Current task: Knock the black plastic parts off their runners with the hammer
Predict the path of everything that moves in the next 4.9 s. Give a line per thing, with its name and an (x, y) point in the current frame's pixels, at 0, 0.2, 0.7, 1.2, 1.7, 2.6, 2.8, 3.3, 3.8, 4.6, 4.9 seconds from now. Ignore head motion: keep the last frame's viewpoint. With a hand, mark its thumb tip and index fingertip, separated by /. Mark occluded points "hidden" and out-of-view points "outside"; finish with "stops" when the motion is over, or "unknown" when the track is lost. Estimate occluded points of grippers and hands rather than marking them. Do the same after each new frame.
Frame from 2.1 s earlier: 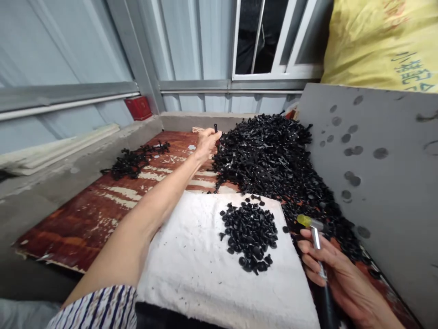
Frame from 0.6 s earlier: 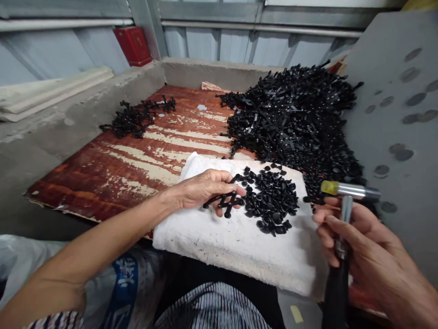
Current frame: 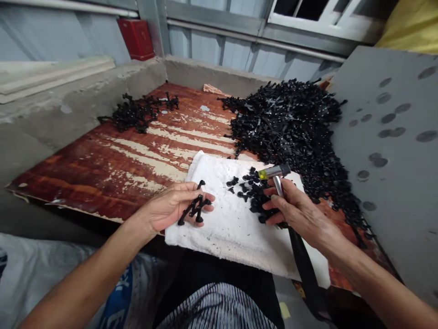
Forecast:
small hammer with yellow tip and black handle: (290, 227) (261, 218) (282, 199) (265, 185) (239, 189) (239, 207) (236, 197) (253, 190) (295, 199) (248, 180) (251, 184)
bunch of black plastic link rods: (195, 207) (193, 207) (193, 209) (191, 209) (191, 210) (191, 212) (192, 212) (209, 219) (198, 220) (196, 221) (196, 179)
pile of small round black plastic caps: (259, 194) (266, 189) (262, 194) (255, 195) (262, 198) (266, 193) (259, 201) (254, 197) (261, 195) (248, 193) (247, 193)
left hand: (204, 194)/(197, 195) (203, 194)/(198, 195) (203, 196)/(200, 198) (202, 196)/(200, 199) (202, 196)/(201, 197) (200, 199)/(204, 198) (200, 198)/(204, 199) (224, 203)/(219, 209) (213, 204)/(211, 211) (209, 203)/(211, 211) (208, 169)/(209, 173)
right hand: (268, 195)/(266, 185) (237, 190)/(234, 179) (258, 174)/(260, 165) (243, 169)/(240, 157) (220, 168)/(216, 158) (214, 186)/(212, 175) (215, 175)/(214, 164) (233, 168)/(231, 159) (267, 176)/(264, 168) (225, 162)/(222, 152) (228, 166)/(228, 157)

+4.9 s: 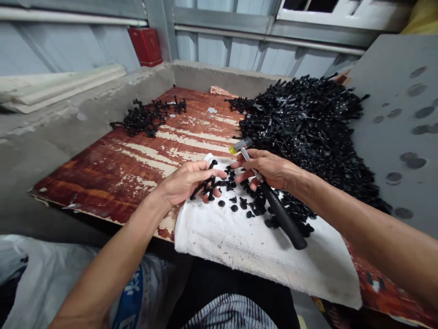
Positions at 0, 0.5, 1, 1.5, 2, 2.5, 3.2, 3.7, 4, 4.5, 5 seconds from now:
small hammer with yellow tip and black handle: (266, 188) (260, 194) (267, 199) (262, 195) (261, 195) (267, 206) (271, 210) (276, 212) (266, 215) (273, 222) (287, 236)
bunch of black plastic link rods: (207, 184) (206, 181) (204, 188) (206, 179) (208, 184) (210, 182) (205, 204) (206, 204) (202, 211) (202, 217) (227, 220)
pile of small round black plastic caps: (260, 197) (264, 201) (262, 201) (260, 200) (259, 202) (256, 198) (258, 200) (261, 201) (276, 192) (274, 190) (278, 193)
left hand: (220, 174)/(221, 177) (218, 172)/(220, 173) (220, 177)/(218, 181) (220, 169)/(220, 170) (220, 176)/(219, 178) (220, 174)/(218, 178) (221, 195)/(216, 201) (220, 194)/(211, 201) (214, 204)/(211, 208) (217, 211)/(213, 215) (237, 216)/(242, 215)
right hand: (240, 169)/(239, 160) (232, 177)/(229, 166) (242, 185)/(235, 172) (236, 180)/(231, 169) (237, 180)/(230, 168) (244, 188)/(237, 176) (247, 189)/(241, 177) (251, 189)/(245, 178) (242, 195)/(233, 183) (248, 204)/(240, 194) (257, 209)/(250, 198)

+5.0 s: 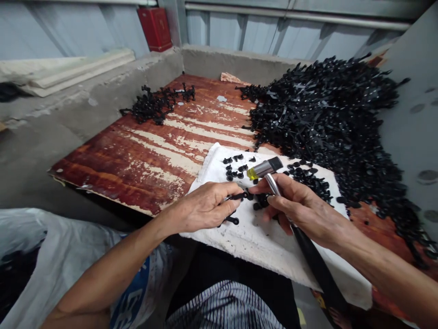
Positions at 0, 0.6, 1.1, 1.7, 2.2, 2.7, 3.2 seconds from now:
small hammer with yellow tip and black handle: (294, 228) (297, 226) (297, 227) (293, 228) (298, 235) (290, 229) (281, 217)
bunch of black plastic link rods: (231, 208) (227, 201) (231, 195) (232, 208) (227, 213) (224, 210) (220, 181)
pile of small round black plastic caps: (287, 183) (290, 184) (292, 183) (296, 184) (298, 186) (294, 183) (293, 183)
left hand: (241, 205)/(246, 204) (244, 194)/(235, 200) (249, 185)/(236, 191) (245, 197)/(245, 202) (240, 204)/(239, 209) (245, 200)/(235, 205) (237, 174)/(227, 179)
right hand: (263, 199)/(257, 187) (268, 198)/(263, 185) (267, 200)/(259, 186) (267, 202)/(259, 188) (269, 208)/(259, 193) (262, 207)/(254, 192) (256, 191)/(248, 178)

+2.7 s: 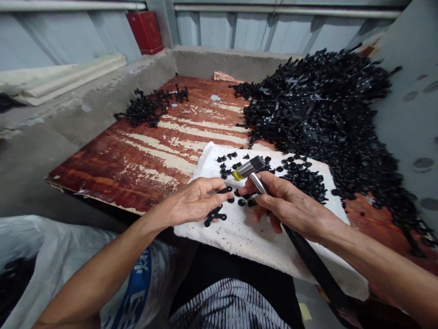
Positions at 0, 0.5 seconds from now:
small hammer with yellow tip and black handle: (282, 224) (273, 212)
bunch of black plastic link rods: (216, 208) (213, 180)
left hand: (236, 197)/(228, 203) (229, 172)/(219, 177)
right hand: (254, 203)/(246, 189) (248, 188)/(241, 175)

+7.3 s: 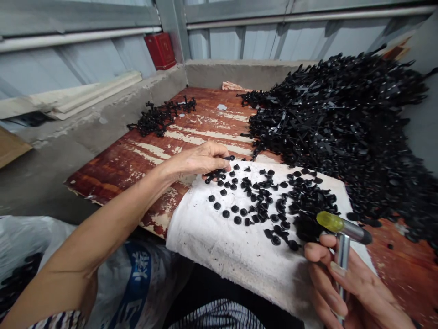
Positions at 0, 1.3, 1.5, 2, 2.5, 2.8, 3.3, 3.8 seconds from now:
small hammer with yellow tip and black handle: (341, 285) (345, 291) (345, 292) (345, 295) (339, 296) (341, 298) stops
bunch of black plastic link rods: (218, 170) (233, 186) (234, 191) (241, 188) (234, 190) (238, 192) (233, 195) (234, 196)
left hand: (230, 169)/(228, 171) (245, 182)/(241, 183) (241, 189)/(236, 193) (245, 193)/(239, 199) (244, 192)/(241, 197) (242, 193)/(238, 198) (234, 200)/(229, 206) (240, 202)/(236, 207)
right hand: (327, 260)/(319, 241) (334, 263)/(325, 242) (334, 264)/(327, 243) (333, 264)/(327, 245) (328, 261)/(323, 241) (330, 262)/(324, 241) (330, 261)/(323, 241) (331, 264)/(326, 242)

